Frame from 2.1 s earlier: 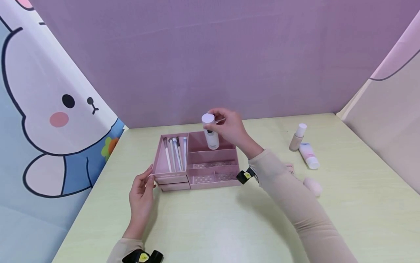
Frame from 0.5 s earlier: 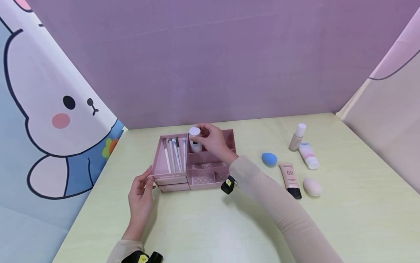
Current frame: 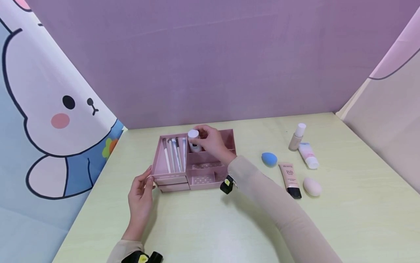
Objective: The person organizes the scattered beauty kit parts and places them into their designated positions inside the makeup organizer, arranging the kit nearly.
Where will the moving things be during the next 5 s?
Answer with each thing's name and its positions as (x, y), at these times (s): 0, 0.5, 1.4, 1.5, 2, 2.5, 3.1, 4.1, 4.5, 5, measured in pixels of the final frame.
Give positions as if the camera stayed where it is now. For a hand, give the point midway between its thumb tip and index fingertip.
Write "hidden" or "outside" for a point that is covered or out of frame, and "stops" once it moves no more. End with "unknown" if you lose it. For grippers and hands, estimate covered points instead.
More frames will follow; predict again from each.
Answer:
right hand: (190, 135) (188, 134) (197, 130) (199, 129) (214, 128) (231, 126) (257, 126) (295, 123) (301, 124) (300, 125)

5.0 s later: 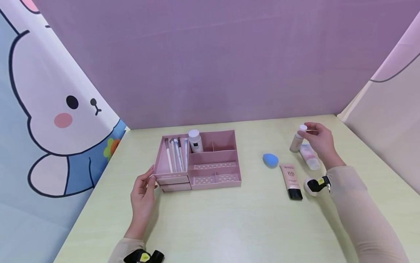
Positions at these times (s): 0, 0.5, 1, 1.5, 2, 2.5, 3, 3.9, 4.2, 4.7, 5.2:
small beige bottle with white cap: (298, 139) (298, 139) (297, 139) (293, 136) (286, 134) (275, 134) (263, 135) (241, 138) (234, 139) (226, 139) (218, 139)
right hand: (301, 127) (301, 127) (300, 128) (297, 124) (290, 123) (278, 122) (265, 123) (241, 126) (234, 127) (224, 130) (216, 129)

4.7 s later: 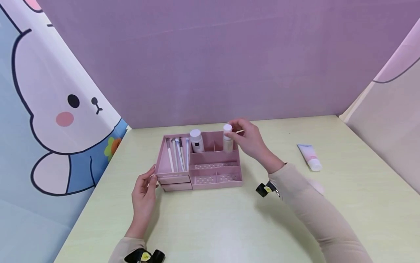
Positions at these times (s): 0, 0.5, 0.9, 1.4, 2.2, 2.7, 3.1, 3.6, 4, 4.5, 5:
small beige bottle with white cap: (228, 139) (220, 138) (216, 137) (212, 137) (209, 142) stops
right hand: (226, 129) (218, 128) (213, 127) (209, 127) (206, 134) (206, 138) (206, 140) (206, 140) (209, 139) (222, 138) (230, 143)

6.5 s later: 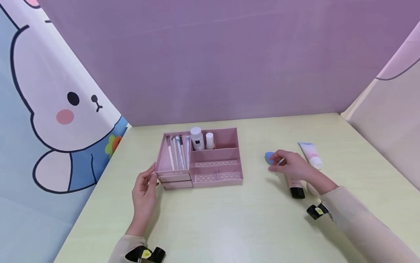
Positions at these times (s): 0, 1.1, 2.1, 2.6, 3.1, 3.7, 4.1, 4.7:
pink BB cream tube with black cap: (295, 183) (295, 183) (295, 179) (294, 179) (286, 174) (274, 164) (265, 160) (251, 155)
right hand: (269, 165) (288, 169) (286, 168) (284, 166) (279, 160) (271, 151) (262, 148) (247, 143)

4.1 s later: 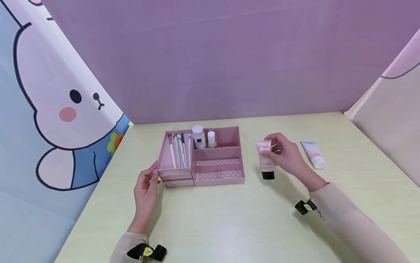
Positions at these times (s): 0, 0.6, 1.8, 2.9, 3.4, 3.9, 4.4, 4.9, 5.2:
pink BB cream tube with black cap: (266, 160) (252, 155) (231, 135) (222, 138) stops
right hand: (264, 147) (249, 142) (230, 124) (221, 131) (220, 135) (220, 135) (221, 133) (228, 131) (237, 131)

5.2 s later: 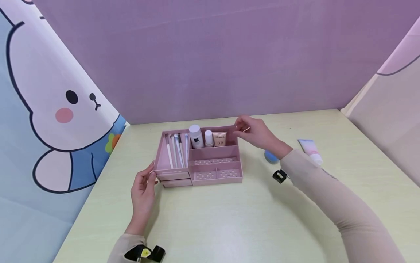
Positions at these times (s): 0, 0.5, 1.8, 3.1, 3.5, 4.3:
right hand: (234, 130) (249, 133) (292, 141) (311, 142) (305, 142) (299, 142)

